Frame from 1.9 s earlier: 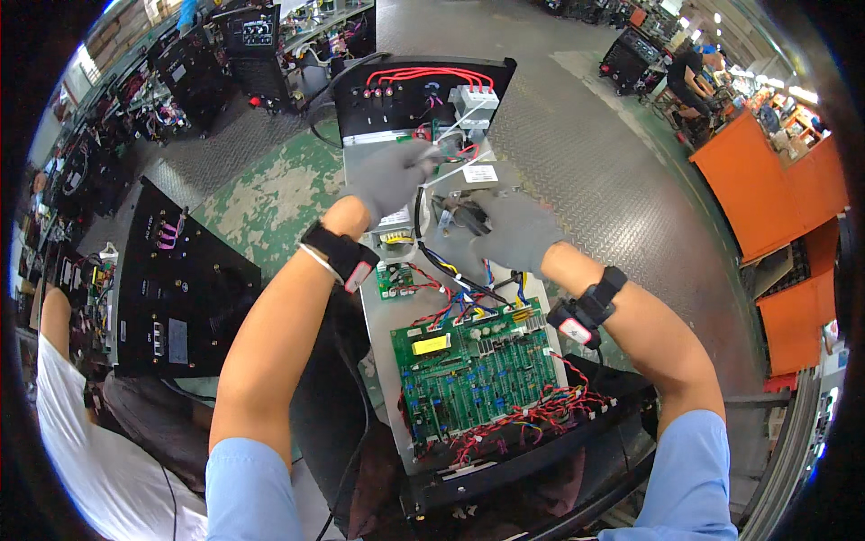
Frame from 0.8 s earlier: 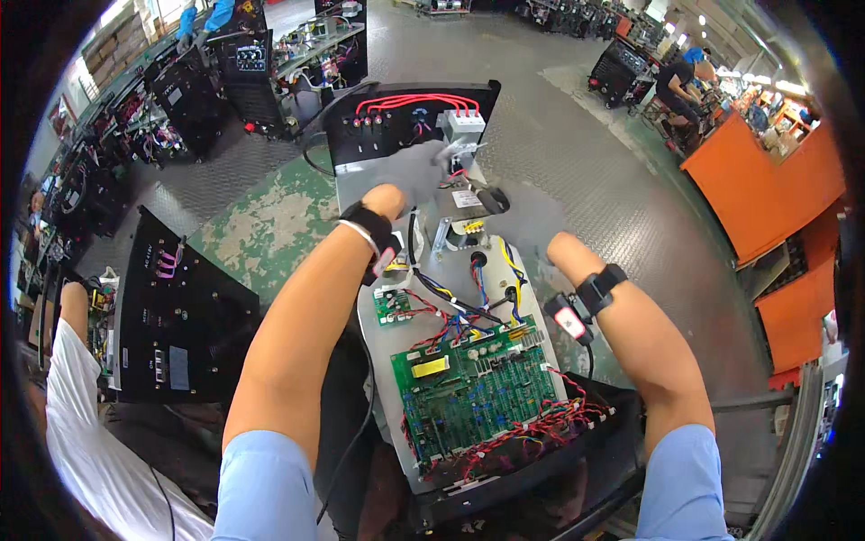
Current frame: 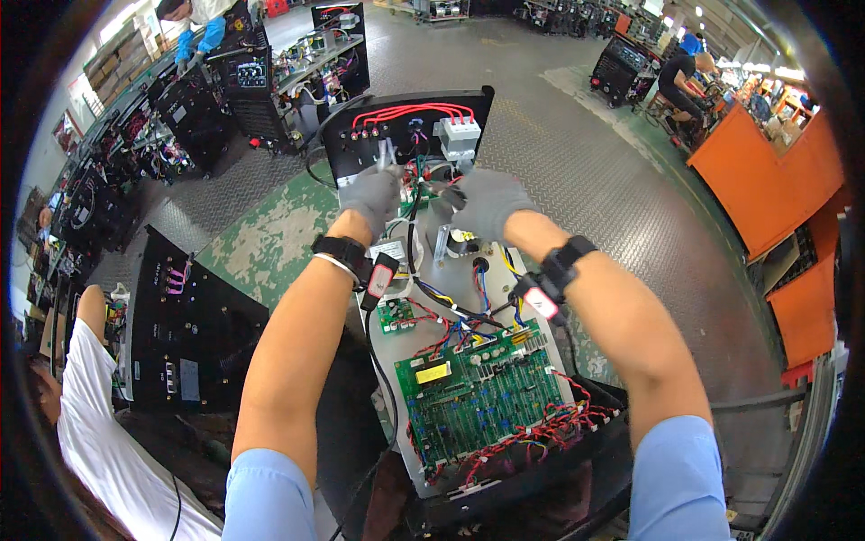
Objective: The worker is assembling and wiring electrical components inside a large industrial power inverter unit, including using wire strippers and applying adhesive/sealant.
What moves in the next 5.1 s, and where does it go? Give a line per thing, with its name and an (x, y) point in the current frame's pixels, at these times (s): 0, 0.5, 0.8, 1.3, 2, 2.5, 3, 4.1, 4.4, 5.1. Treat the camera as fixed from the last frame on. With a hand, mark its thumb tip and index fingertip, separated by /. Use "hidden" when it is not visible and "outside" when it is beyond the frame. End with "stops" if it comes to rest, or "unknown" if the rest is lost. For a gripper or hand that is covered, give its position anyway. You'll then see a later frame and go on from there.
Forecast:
black-handled wire cutters: (451, 197) (758, 214) hidden hidden hidden hidden hidden hidden hidden hidden
bunch of white cable tie offcuts: (387, 157) (332, 241) (388, 368) (491, 535) outside hidden hidden hidden hidden hidden
red glue squeeze bottle: hidden hidden hidden hidden hidden hidden hidden (680, 501) (666, 405) (608, 485)
open black power inverter unit: (453, 300) (453, 300) (453, 300) (453, 300) (453, 300) (453, 300) (453, 300) (475, 267) (474, 268) (466, 276)
left hand: (399, 168)/(398, 176) (328, 264)/(364, 257) (373, 350)/(375, 350) outside outside outside (211, 289)/(231, 254) (315, 140)/(313, 122) (317, 140)/(317, 124) (316, 140)/(322, 121)
right hand: (459, 217)/(472, 202) (785, 314)/(790, 242) unknown

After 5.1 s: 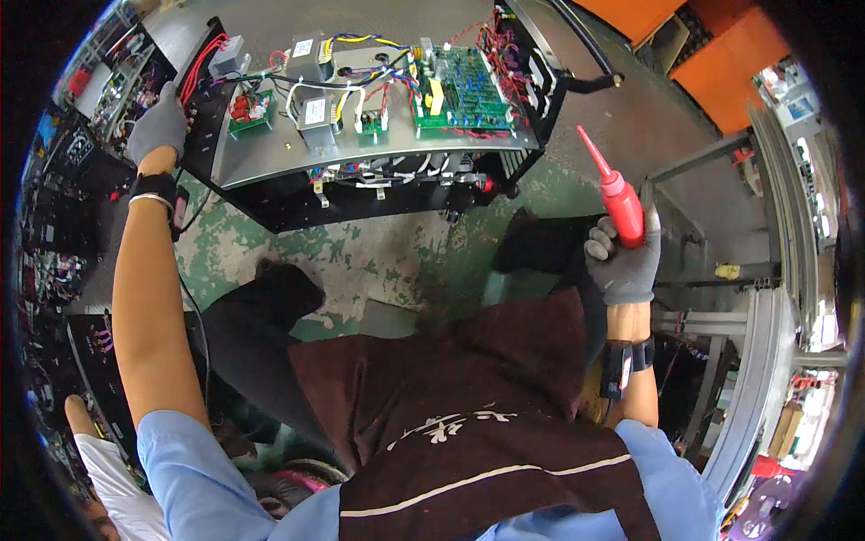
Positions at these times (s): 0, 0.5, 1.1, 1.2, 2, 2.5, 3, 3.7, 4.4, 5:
red glue squeeze bottle: (622, 206) (606, 252) (609, 236) (606, 236) (588, 243) (574, 219) (467, 35) (343, 71) (334, 75) (338, 80)
left hand: (175, 101)/(171, 88) (232, 113)/(196, 88) (349, 170)/(340, 180) (351, 170)/(345, 179) (377, 171)/(386, 172) (397, 184)/(393, 184) (228, 156)/(231, 153) (182, 155)/(204, 137) (171, 164)/(199, 139) (173, 164)/(202, 137)
right hand: (654, 204)/(621, 213) (638, 250)/(604, 259) (631, 230)/(593, 227) (627, 228)/(589, 227) (623, 238)/(580, 241) (611, 209)/(568, 205) (455, 11)/(452, 10) (313, 88)/(333, 65) (308, 94)/(325, 65) (309, 100)/(328, 71)

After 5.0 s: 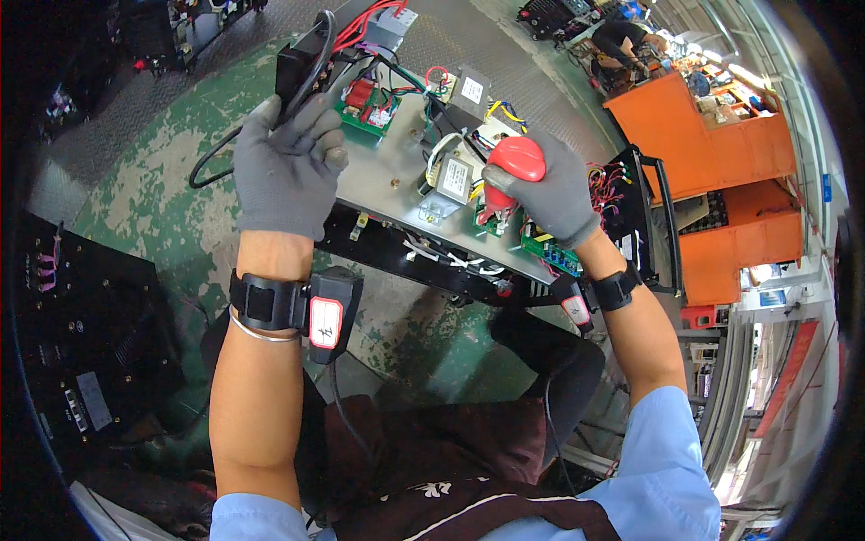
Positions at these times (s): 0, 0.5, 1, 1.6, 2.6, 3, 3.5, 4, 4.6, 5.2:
red glue squeeze bottle: (511, 169) (516, 148) (514, 151) (565, 157) (553, 268) (549, 269) (549, 264) (539, 265) (546, 266) (548, 263)
left hand: (268, 104)/(329, 101) (271, 100)/(330, 95) (268, 101)/(326, 95) (263, 102)/(322, 99) (433, 205)/(457, 179) (473, 248)/(494, 211) (469, 244)/(483, 218) (476, 262)/(474, 242) (473, 246)/(482, 218) (469, 246)/(482, 225)
right hand: (485, 175)/(511, 154) (495, 148)/(518, 133) (485, 158)/(514, 136) (564, 147)/(569, 140) (561, 268)/(564, 265) (555, 268)/(557, 269) (557, 263)/(555, 263) (560, 272)/(548, 263) (558, 273)/(555, 268) (555, 263)/(555, 262)

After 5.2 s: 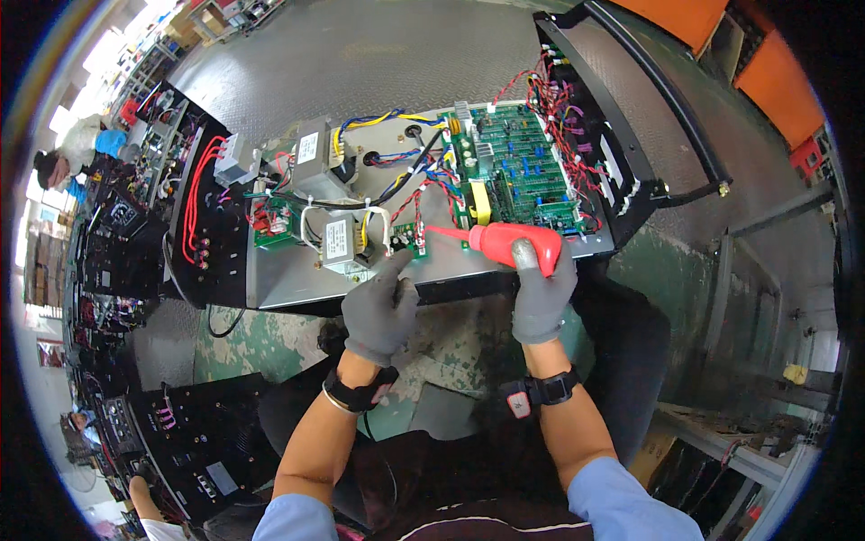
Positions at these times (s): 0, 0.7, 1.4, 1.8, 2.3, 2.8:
red glue squeeze bottle: (511, 245) (499, 239) (537, 242) (447, 140) (424, 159) (410, 196)
left hand: (406, 281)/(408, 252) (403, 283)/(407, 255) (284, 286)/(262, 254) (189, 262)/(151, 255) (172, 273)/(147, 259) (168, 282)/(151, 264)
right hand: (516, 242)/(527, 235) (499, 239)/(518, 231) (536, 237)/(556, 222) (418, 150)/(454, 118) (410, 189)/(425, 142) (412, 217)/(400, 178)

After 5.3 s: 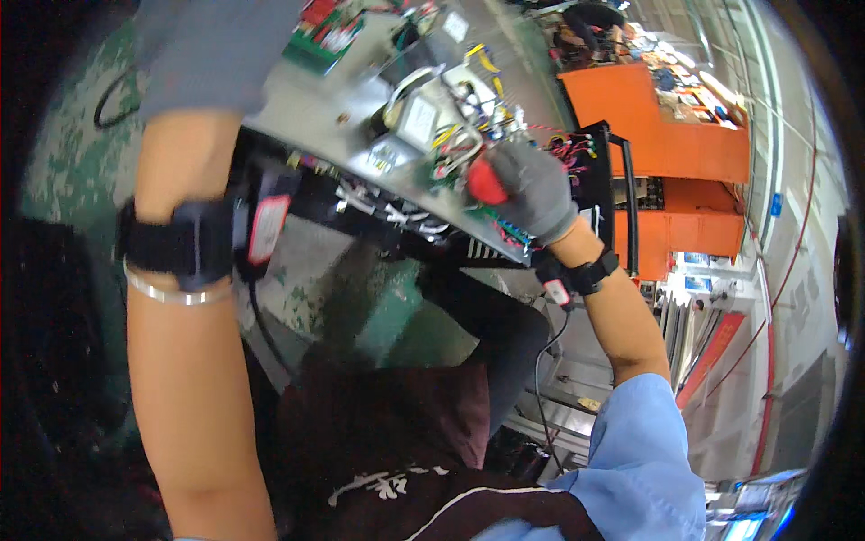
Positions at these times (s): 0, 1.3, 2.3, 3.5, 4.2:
red glue squeeze bottle: (487, 181) (554, 170) (562, 91) (534, 79) (524, 78)
right hand: (488, 188)/(488, 165) (537, 163)/(564, 165) (558, 80)/(568, 85) (520, 72)/(540, 72) (507, 82)/(527, 71)

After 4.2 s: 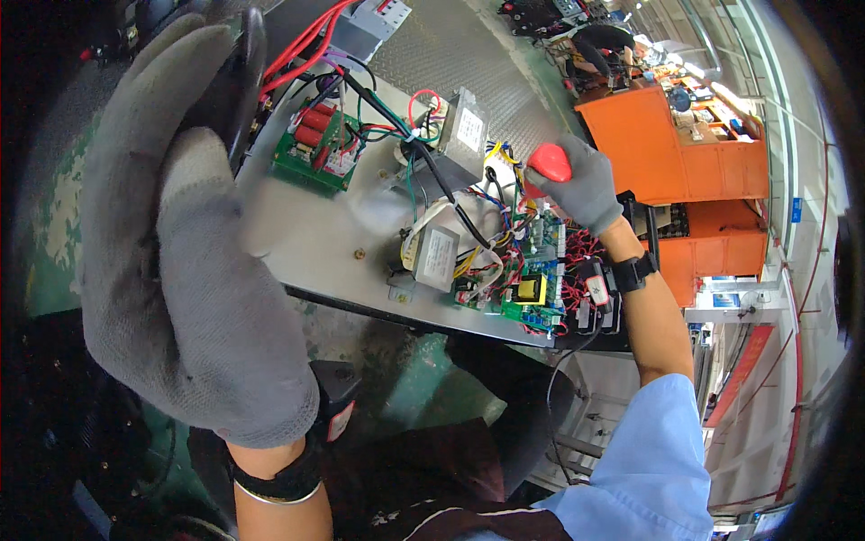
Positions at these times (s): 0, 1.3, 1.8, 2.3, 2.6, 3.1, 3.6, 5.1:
red glue squeeze bottle: (546, 166) (559, 136) (564, 137) (616, 179) (655, 230) (588, 169) (588, 170) (571, 261)
left hand: (170, 145)/(189, 42) (182, 145)/(177, 80) (175, 156)/(168, 98) (157, 164)/(155, 108) (154, 138)/(170, 55) (141, 148)/(148, 62) (139, 161)/(156, 64) (145, 216)/(120, 164)
right hand: (528, 174)/(549, 157) (548, 121)/(562, 123) (553, 125)/(573, 123) (623, 166)/(630, 166) (666, 223)/(662, 226) (584, 157)/(596, 164) (581, 160)/(588, 165) (577, 274)/(575, 244)

